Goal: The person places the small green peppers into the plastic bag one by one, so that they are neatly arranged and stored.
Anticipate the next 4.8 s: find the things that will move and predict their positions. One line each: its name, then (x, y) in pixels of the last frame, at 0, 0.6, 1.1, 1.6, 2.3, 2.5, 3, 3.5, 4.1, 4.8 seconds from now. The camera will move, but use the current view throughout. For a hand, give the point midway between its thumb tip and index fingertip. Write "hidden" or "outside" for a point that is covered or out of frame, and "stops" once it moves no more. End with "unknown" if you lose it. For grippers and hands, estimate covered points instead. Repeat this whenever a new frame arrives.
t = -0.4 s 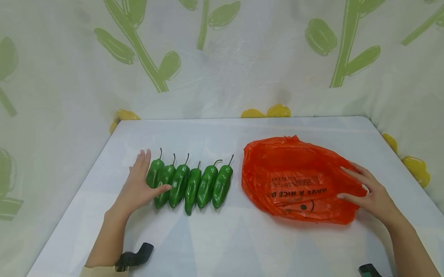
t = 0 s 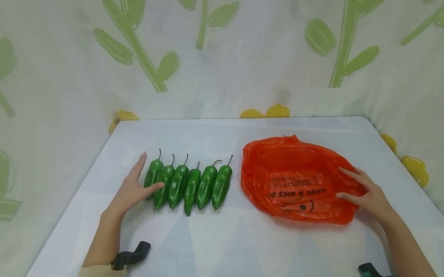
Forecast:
small green pepper: (153, 178) (153, 178) (152, 178) (151, 175) (150, 173) (151, 170) (160, 162) (166, 157) (179, 151) (197, 143)
left hand: (152, 169) (150, 169) (151, 170) (150, 171) (148, 168) (149, 166) (157, 160) (165, 154) (177, 149) (196, 142)

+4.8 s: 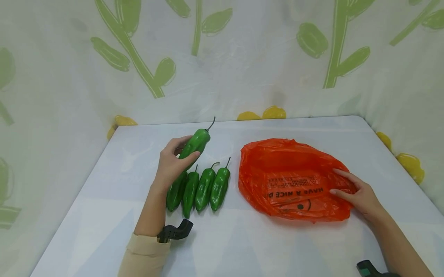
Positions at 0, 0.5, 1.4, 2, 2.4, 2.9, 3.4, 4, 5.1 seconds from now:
small green pepper: (194, 146) (209, 143) (246, 151) (268, 159) (280, 163) (287, 168) (287, 165) (284, 166) (282, 168)
left hand: (194, 145) (210, 142) (247, 151) (270, 159) (282, 163) (288, 167) (288, 164) (287, 165) (284, 168)

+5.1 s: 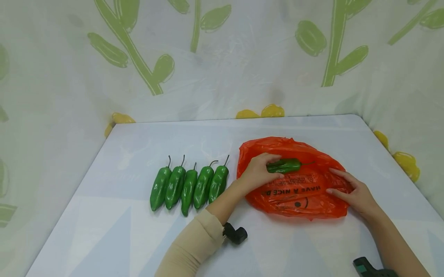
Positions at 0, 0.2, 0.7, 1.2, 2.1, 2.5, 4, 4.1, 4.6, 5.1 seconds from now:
left hand: (282, 167) (280, 169) (271, 171) (263, 177) (242, 174) (233, 175) (184, 166) (181, 166) (171, 165) (163, 167)

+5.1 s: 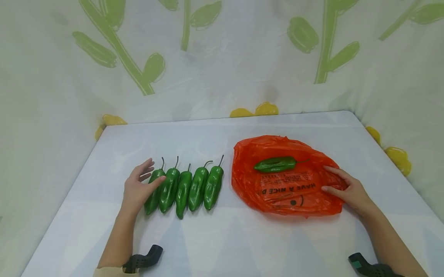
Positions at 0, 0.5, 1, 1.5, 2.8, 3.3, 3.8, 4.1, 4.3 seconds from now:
small green pepper: (154, 192) (154, 192) (153, 189) (152, 189) (148, 181) (148, 179) (151, 177) (152, 175) (153, 174)
left hand: (156, 169) (156, 172) (153, 173) (152, 177) (151, 173) (153, 170) (157, 169) (159, 169) (160, 168)

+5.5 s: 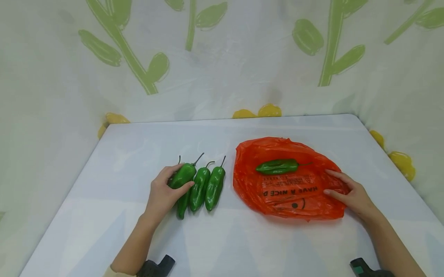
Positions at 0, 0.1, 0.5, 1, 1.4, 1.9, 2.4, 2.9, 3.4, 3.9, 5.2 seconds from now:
small green pepper: (180, 178) (182, 178) (190, 180) (200, 182) (208, 182) (214, 182) (222, 183) (232, 185) (241, 188) (253, 191) (281, 196)
left hand: (187, 175) (188, 175) (197, 177) (207, 179) (214, 180) (222, 180) (230, 182) (241, 184) (250, 187) (262, 191) (291, 198)

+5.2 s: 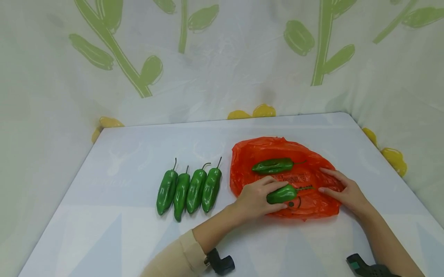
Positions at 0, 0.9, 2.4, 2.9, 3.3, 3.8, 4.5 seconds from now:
small green pepper: (277, 195) (285, 189) (281, 175) (279, 173) stops
left hand: (287, 197) (293, 192) (280, 173) (280, 172) (282, 172) (282, 174) (272, 176)

